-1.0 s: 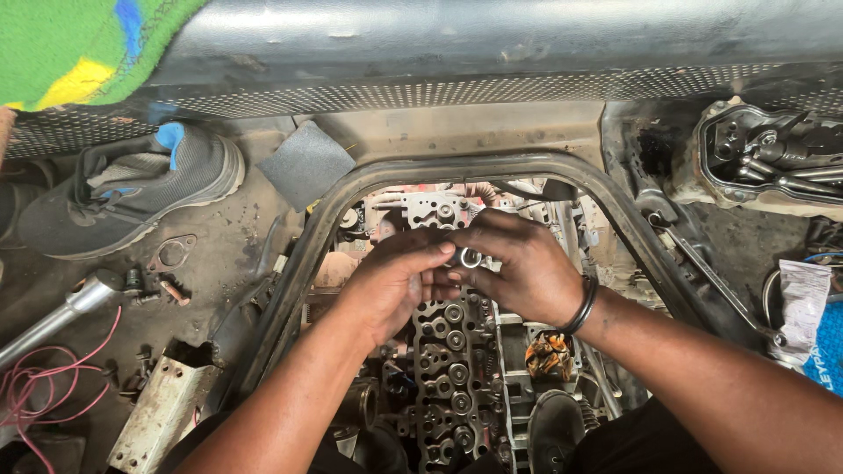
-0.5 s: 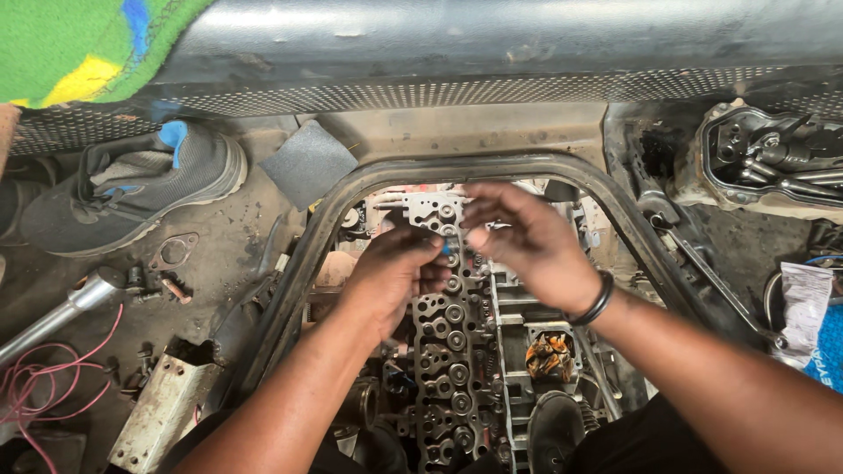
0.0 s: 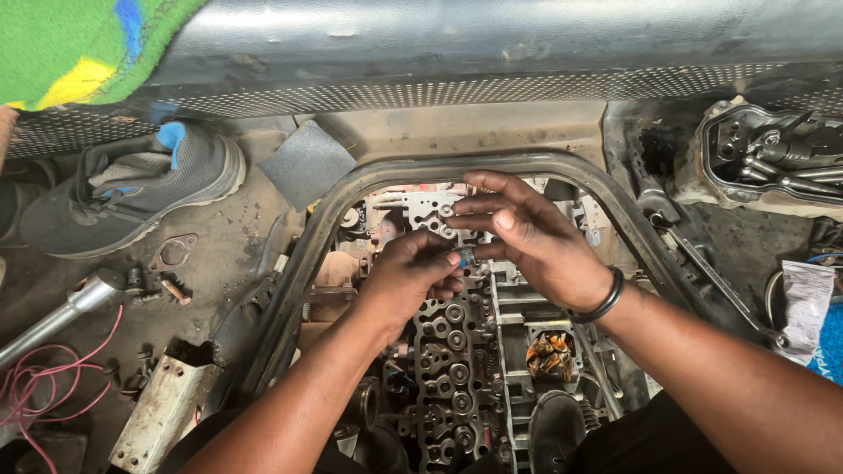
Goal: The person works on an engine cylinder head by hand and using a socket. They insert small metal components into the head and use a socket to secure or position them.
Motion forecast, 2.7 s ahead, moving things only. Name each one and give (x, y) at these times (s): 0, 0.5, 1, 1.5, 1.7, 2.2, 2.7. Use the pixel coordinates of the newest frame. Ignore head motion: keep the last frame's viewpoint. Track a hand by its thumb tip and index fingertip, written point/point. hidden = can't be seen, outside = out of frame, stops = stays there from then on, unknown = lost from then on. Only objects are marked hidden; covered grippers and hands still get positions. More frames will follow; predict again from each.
left hand: (456, 256)/(455, 259) (461, 263)/(470, 261) (468, 276)/(473, 262) (469, 277)/(475, 263) (467, 279)/(476, 267) (472, 286)/(478, 272) (437, 310)/(423, 267)
right hand: (507, 217)/(469, 180) (529, 221)/(470, 184) (533, 227)/(468, 191) (543, 235)/(465, 191) (565, 243)/(472, 193) (570, 263)/(476, 195) (498, 334)/(476, 264)

